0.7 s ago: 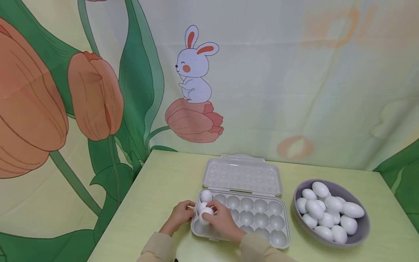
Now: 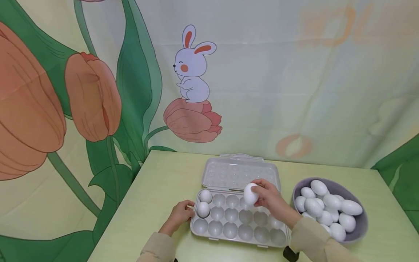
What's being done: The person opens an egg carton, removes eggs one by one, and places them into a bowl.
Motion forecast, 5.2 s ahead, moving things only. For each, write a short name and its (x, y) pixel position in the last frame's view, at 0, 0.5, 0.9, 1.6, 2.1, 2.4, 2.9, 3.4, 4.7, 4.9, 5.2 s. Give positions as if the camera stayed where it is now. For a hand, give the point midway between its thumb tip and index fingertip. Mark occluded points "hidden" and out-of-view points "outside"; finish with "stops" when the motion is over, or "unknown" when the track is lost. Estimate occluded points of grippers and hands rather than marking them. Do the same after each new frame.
white egg: (251, 194) (302, 195) (325, 205) (335, 212) (337, 216) (338, 217) (340, 219) (343, 221) stops
right hand: (242, 181) (284, 182) (305, 195) (316, 202) (317, 205) (317, 206) (315, 201) (257, 189) (198, 201) stops

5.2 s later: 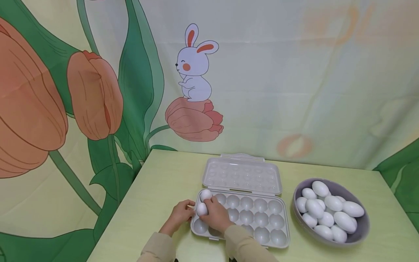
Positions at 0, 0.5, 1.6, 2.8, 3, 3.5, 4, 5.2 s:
white egg: (202, 209) (205, 203) (280, 179) (310, 186) (310, 186) (309, 188) stops
right hand: (198, 201) (200, 196) (265, 173) (296, 179) (296, 180) stops

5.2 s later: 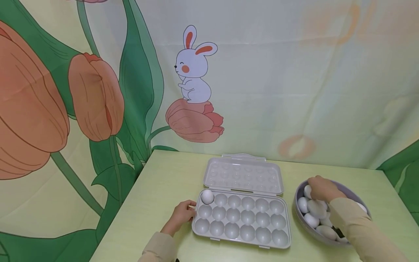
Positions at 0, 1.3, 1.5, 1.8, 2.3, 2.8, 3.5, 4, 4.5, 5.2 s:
white egg: (208, 196) (208, 196) (208, 196) (208, 196) (208, 196) (207, 195) (208, 196) (207, 197) (209, 195) (226, 182)
right hand: (296, 184) (270, 175) (250, 177) (224, 183) (206, 189) (203, 188) (204, 188) (202, 189) (203, 188) (219, 177)

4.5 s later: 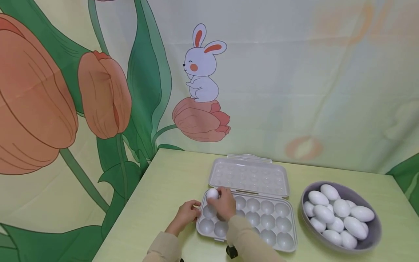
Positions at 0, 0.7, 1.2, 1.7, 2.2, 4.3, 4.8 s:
white egg: (213, 195) (231, 183) (276, 185) (315, 203) (332, 220) hidden (346, 232)
right hand: (207, 188) (224, 177) (262, 179) (296, 195) (314, 210) unknown

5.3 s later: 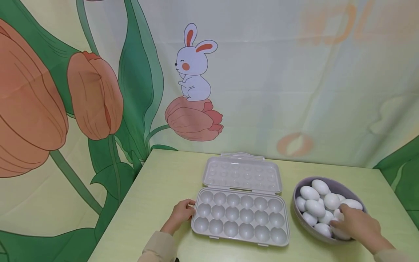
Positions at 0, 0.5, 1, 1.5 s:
left hand: (193, 200) (193, 200) (192, 189) (193, 159)

